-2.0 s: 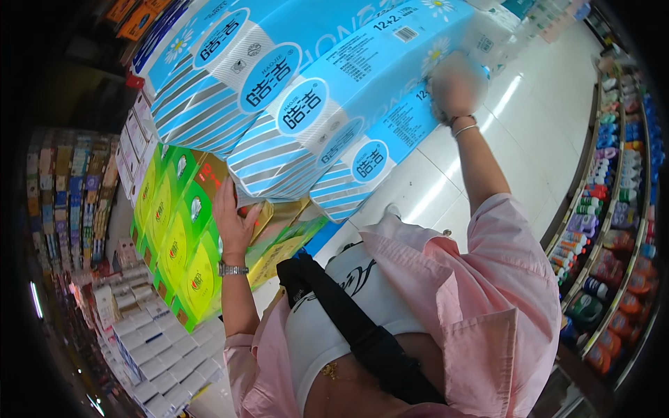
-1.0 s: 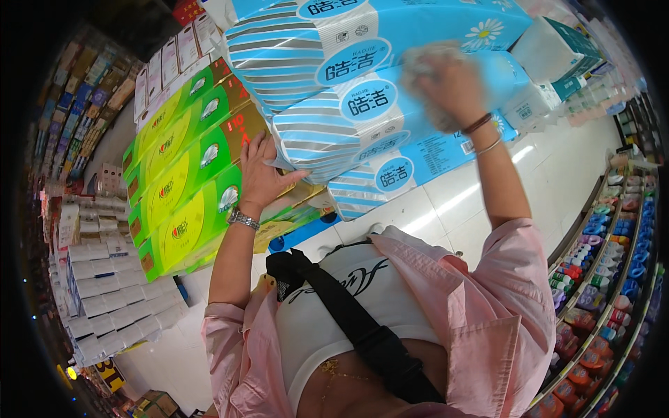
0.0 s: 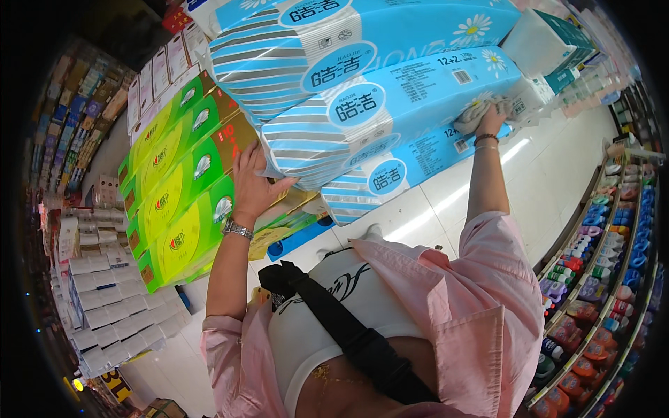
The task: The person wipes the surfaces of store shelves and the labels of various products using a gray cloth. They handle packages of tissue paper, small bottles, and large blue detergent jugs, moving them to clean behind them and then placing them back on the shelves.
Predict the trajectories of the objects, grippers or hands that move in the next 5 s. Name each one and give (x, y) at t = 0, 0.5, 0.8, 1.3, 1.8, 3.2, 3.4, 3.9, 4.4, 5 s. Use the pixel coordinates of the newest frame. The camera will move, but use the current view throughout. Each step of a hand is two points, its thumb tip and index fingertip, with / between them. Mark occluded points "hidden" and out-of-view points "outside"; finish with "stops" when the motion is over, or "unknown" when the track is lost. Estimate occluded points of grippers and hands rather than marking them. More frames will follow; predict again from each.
gray cloth: (476, 115) (331, 191) (436, 126) (496, 10) (287, 12) (453, 170) (428, 181) (435, 231) (492, 264) (590, 174)
left hand: (298, 182)/(272, 141) (294, 176)/(273, 143) (295, 177)/(274, 145) (300, 180)/(272, 139) (297, 181)/(274, 143) (278, 191)/(252, 153) (281, 182)/(261, 147) (279, 165)/(259, 135) (311, 155)/(277, 138) (539, 59)/(523, 15)
right hand: (492, 100)/(494, 98) (339, 170)/(338, 162) (459, 106)/(454, 95) outside (244, 33)/(232, 21) (469, 159)/(461, 152) (444, 171)/(437, 164) (452, 222)/(440, 215) (512, 265)/(507, 255) (604, 177)/(600, 166)

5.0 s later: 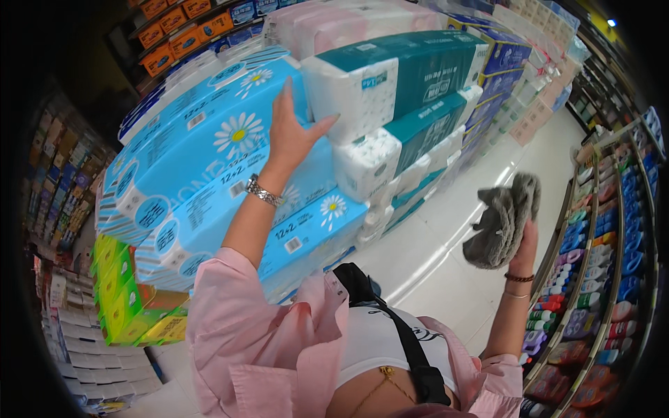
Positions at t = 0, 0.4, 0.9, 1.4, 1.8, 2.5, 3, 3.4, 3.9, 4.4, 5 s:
gray cloth: (502, 223) (439, 45) (388, 57) (465, 46) (385, 74) (467, 81) (460, 118) (387, 154) (390, 149) (451, 147) (389, 219)
left hand: (333, 119)/(292, 79) (355, 90)/(298, 46) (343, 89)/(300, 55) (341, 51)/(309, 49) (327, 41)/(301, 49) (338, 48)/(308, 49) (346, 46)/(317, 54) (342, 49)/(314, 58) (315, 55)/(293, 56) (305, 55)/(292, 51) (317, 56)/(290, 60)
right hand: (525, 218)/(519, 204) (452, 57)/(441, 17) (384, 56)/(368, 42) (459, 33)/(452, 25) (377, 55)/(363, 42) (461, 78)/(471, 64) (449, 101)/(446, 89) (385, 152)/(369, 140) (402, 169)/(394, 152) (456, 135)/(462, 135) (395, 199)/(384, 202)

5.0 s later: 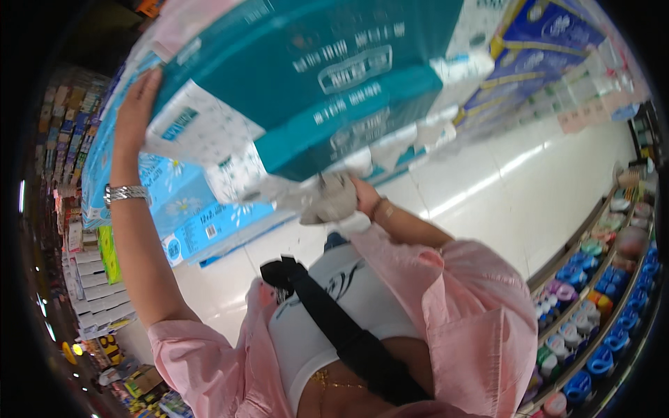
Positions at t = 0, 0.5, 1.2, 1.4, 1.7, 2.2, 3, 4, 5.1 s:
gray cloth: (330, 200) (523, 111) outside outside (175, 2) outside (507, 89) (457, 141) hidden
left hand: (159, 68)/(155, 67) (167, 66)/(161, 64) (182, 73)/(168, 59) (182, 74)/(168, 61) (174, 79)/(165, 68) (146, 97)/(144, 87) outside outside (333, 340)/(331, 342)
right hand: (345, 177)/(332, 178) (545, 110)/(536, 96) outside outside (173, 8)/outside outside (498, 93)/(509, 87) (464, 130)/(464, 131) (343, 230)/(338, 229)

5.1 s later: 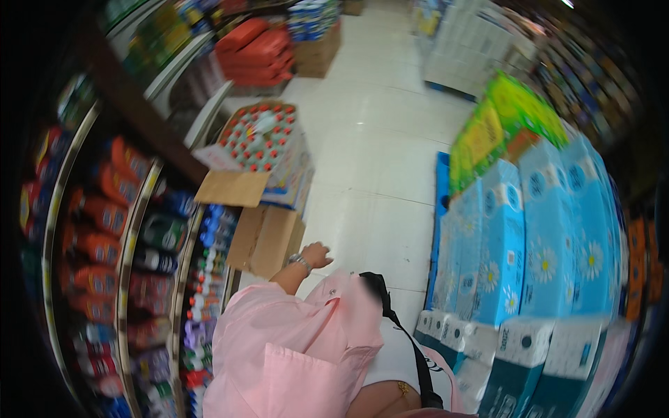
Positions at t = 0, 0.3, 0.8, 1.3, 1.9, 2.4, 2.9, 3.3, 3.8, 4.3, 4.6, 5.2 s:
gray cloth: hidden hidden hidden (373, 236) (352, 249) (285, 253) (298, 228) (255, 211) (215, 221) (225, 206) (230, 201) (237, 205)
white bottle with red cap: (266, 124) (266, 124) (266, 124) (266, 124) (266, 124) (266, 124) (266, 124) (266, 124) (266, 124) (268, 135) (259, 127) (242, 116)
left hand: (332, 261)/(326, 252) (309, 267)/(302, 263) (303, 333)/(298, 337) (309, 333)/(307, 335) (291, 380)/(292, 379) (270, 303)/(239, 290) (300, 217)/(273, 218) (249, 205)/(241, 204) (202, 221)/(196, 228) (209, 212)/(204, 223) (216, 208)/(210, 219) (225, 210)/(218, 222)
right hand: (427, 341)/(426, 334) (432, 294)/(427, 288) (414, 244)/(406, 241) (381, 226)/(382, 220) (348, 239)/(348, 232) (293, 250)/(286, 235) (307, 236)/(292, 220) (273, 206)/(260, 199) (275, 151)/(277, 143) (288, 132)/(284, 127) (268, 118)/(270, 117) (234, 109)/(238, 104)

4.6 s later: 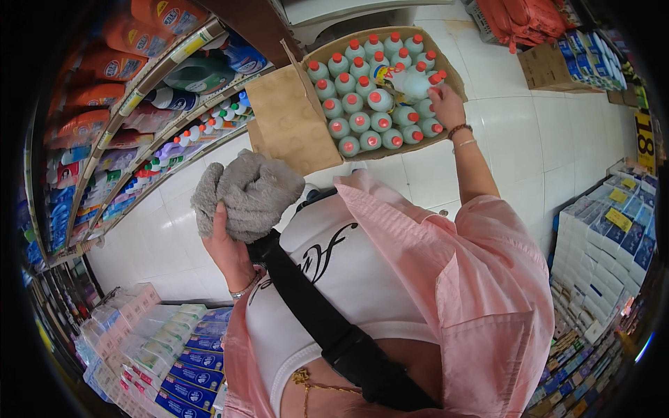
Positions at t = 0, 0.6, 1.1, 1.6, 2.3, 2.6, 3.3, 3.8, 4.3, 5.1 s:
gray cloth: (247, 194) (249, 209) (251, 209) (253, 210) (255, 204) (254, 207) (258, 199) (262, 199) (260, 199) (260, 189)
white bottle with red cap: (408, 84) (402, 60) (384, 58) (379, 63) (365, 78) (380, 63) (371, 80) stops
left hand: (219, 206)/(211, 193) (225, 219)/(217, 205) unknown
right hand: (428, 90)/(432, 89) (404, 40)/(417, 39) (382, 39)/(396, 35) (377, 51)/(370, 44) (351, 60)/(344, 56) (376, 47)/(371, 39) (431, 83)/(431, 73) (425, 84)/(434, 82) (417, 81)/(431, 86) (396, 83)/(404, 79)

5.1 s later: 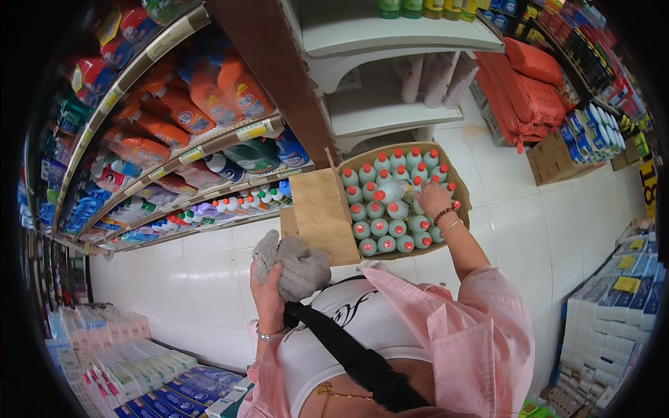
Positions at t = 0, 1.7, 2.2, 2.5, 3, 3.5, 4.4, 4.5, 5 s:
gray cloth: (292, 265) (355, 286) (329, 274) (328, 262) (256, 269) (324, 305) (455, 307) (445, 304) (351, 268)
left hand: (278, 266)/(267, 251) (267, 308)/(263, 293) (261, 312)/(257, 299) (257, 320)/(250, 307) (212, 320)/(206, 309) (238, 313)/(237, 299) (341, 321)/(342, 305) (334, 321)/(336, 304) (241, 326)/(236, 312)
right hand: (412, 194)/(419, 190) (361, 285)/(374, 257) (340, 267)/(345, 237) (332, 259)/(338, 231) (260, 266)/(267, 242) (331, 309)/(342, 287) (479, 307)/(473, 293) (472, 303)/(465, 288) (360, 266)/(364, 246)

